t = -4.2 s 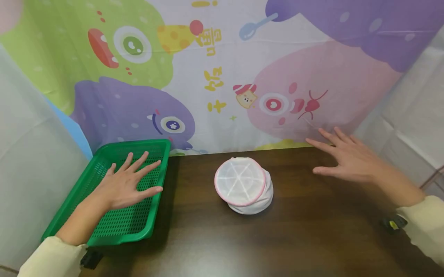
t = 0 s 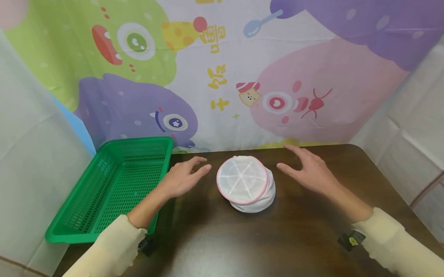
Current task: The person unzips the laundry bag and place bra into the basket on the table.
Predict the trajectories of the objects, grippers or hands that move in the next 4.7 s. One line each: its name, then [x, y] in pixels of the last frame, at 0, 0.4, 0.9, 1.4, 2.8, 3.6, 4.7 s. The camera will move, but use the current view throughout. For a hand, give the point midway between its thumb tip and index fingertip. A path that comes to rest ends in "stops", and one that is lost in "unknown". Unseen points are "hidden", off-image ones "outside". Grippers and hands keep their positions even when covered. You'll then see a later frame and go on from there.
left hand: [207, 162] [208, 160] [210, 162] [215, 164] [223, 165] [223, 171] [223, 170]
right hand: [276, 154] [275, 155] [271, 157] [269, 160] [258, 172] [256, 167] [261, 173]

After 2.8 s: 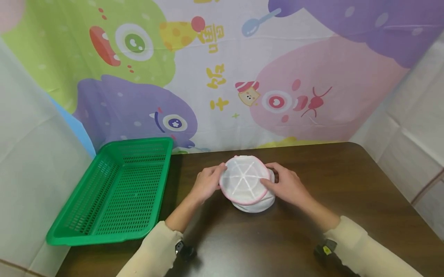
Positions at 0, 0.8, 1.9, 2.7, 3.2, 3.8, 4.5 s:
left hand: [224, 165] [223, 171] [223, 169] [223, 178] [221, 168] [224, 170] [223, 179]

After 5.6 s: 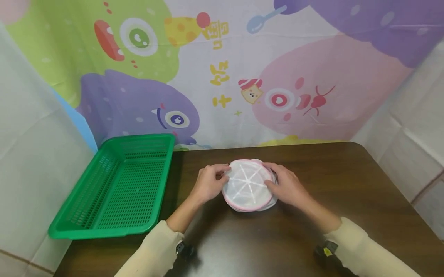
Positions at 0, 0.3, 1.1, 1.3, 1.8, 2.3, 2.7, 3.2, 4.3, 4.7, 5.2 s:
left hand: [227, 170] [227, 174] [223, 170] [225, 169] [226, 174] [225, 181] [224, 172] [227, 173] [229, 173] [231, 175] [231, 180]

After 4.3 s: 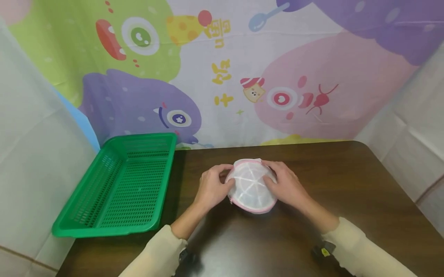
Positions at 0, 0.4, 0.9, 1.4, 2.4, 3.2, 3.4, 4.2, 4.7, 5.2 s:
right hand: [259, 167] [258, 172] [255, 169] [255, 167] [250, 169] [255, 172] [254, 172] [249, 167] stops

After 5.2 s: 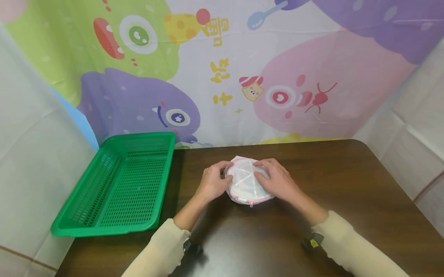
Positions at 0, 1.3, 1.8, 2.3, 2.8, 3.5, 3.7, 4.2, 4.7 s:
left hand: [230, 168] [229, 167] [228, 173] [230, 170] [230, 173] [229, 177] [231, 174] [233, 174] [243, 181]
right hand: [251, 167] [253, 166] [250, 164] [250, 164] [255, 167] [252, 163] [255, 162] [264, 165] [271, 174]

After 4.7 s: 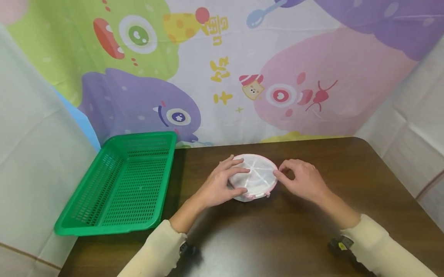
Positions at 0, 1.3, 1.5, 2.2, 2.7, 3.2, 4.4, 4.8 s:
right hand: [272, 172] [260, 187] [259, 188] [257, 187] [255, 187] stops

